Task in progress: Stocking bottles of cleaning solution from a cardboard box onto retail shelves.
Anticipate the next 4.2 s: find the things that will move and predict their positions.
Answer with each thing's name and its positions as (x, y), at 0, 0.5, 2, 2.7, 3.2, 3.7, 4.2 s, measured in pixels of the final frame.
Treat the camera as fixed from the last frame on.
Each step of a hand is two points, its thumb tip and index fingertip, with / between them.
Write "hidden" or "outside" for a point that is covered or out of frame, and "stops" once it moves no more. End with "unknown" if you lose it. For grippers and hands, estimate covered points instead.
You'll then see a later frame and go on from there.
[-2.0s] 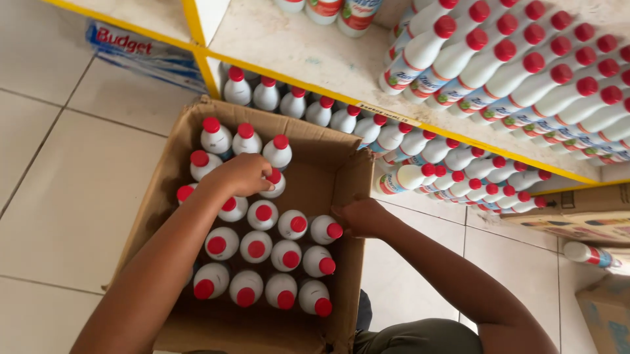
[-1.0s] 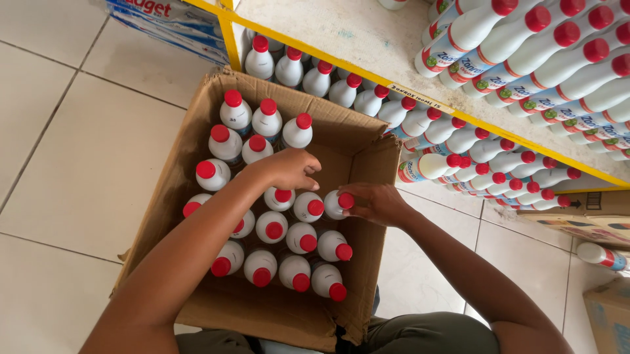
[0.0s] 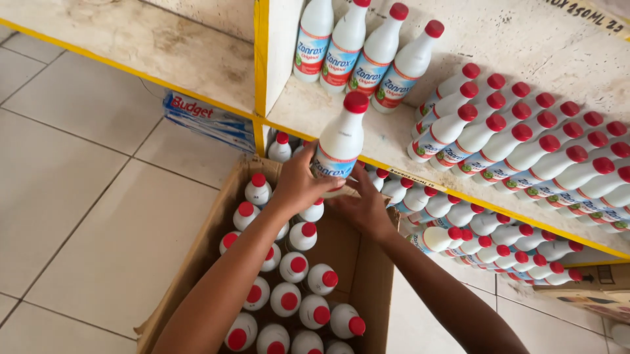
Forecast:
large white Zonrox bottle with red cap: (340, 143) (318, 67) (306, 74) stops
large white Zonrox bottle with red cap: (312, 209) (312, 209) (312, 209) (327, 209) (347, 217) (361, 183) (357, 85)
left hand: (344, 181)/(330, 143) (313, 107)/(292, 76) (315, 181)/(314, 179) (340, 205)/(333, 191) (367, 207)/(361, 187) (334, 220)/(324, 204) (329, 138)/(324, 113)
right hand: (335, 198)/(349, 160) (306, 105)/(319, 92) (340, 188)/(338, 181) (344, 237)/(352, 218) (331, 236)/(348, 214) (341, 208)/(353, 192) (331, 113)/(350, 98)

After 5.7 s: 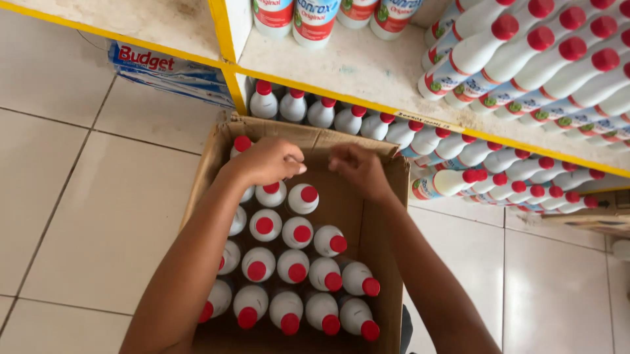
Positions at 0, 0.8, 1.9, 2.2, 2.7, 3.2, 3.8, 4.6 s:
large white Zonrox bottle with red cap: (303, 199) (308, 201) (378, 64) (374, 10) (364, 6) (361, 6) outside outside
left hand: (302, 165)/(299, 161) (321, 212)/(317, 191) (349, 124)/(344, 90) (350, 80)/(338, 43) (350, 68)/(338, 25) (351, 69)/(338, 23) (340, 178)/(336, 172) (346, 237)/(344, 219)
right hand: (335, 161)/(333, 147) (318, 220)/(314, 187) (355, 102)/(393, 66) (348, 51)/(385, 18) (344, 28)/outside (342, 26)/outside (361, 172)/(359, 156) (347, 255)/(342, 229)

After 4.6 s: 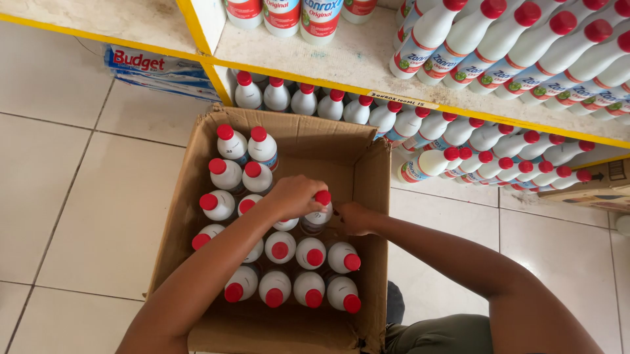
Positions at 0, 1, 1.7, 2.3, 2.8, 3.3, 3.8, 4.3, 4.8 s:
large white Zonrox bottle with red cap: (317, 212) (334, 150) outside outside outside outside stops
small white Zonrox bottle with red cap: hidden hidden hidden hidden (460, 154) (460, 154) (460, 154) (455, 149) (475, 164)
left hand: (324, 213)/(323, 197) (330, 145)/(322, 105) (345, 59)/(332, 28) (351, 51)/(341, 10) (346, 54)/(336, 16) (313, 206)/(305, 191) (399, 186)/(404, 183) (419, 165)/(421, 170) (418, 172)/(417, 173)
right hand: (334, 235)/(329, 211) (327, 184)/(332, 149) (335, 30)/(363, 10) (343, 27)/outside (343, 33)/outside (336, 203)/(324, 195) (450, 190)/(447, 190) (449, 154)/(464, 138) (482, 155)/(494, 150)

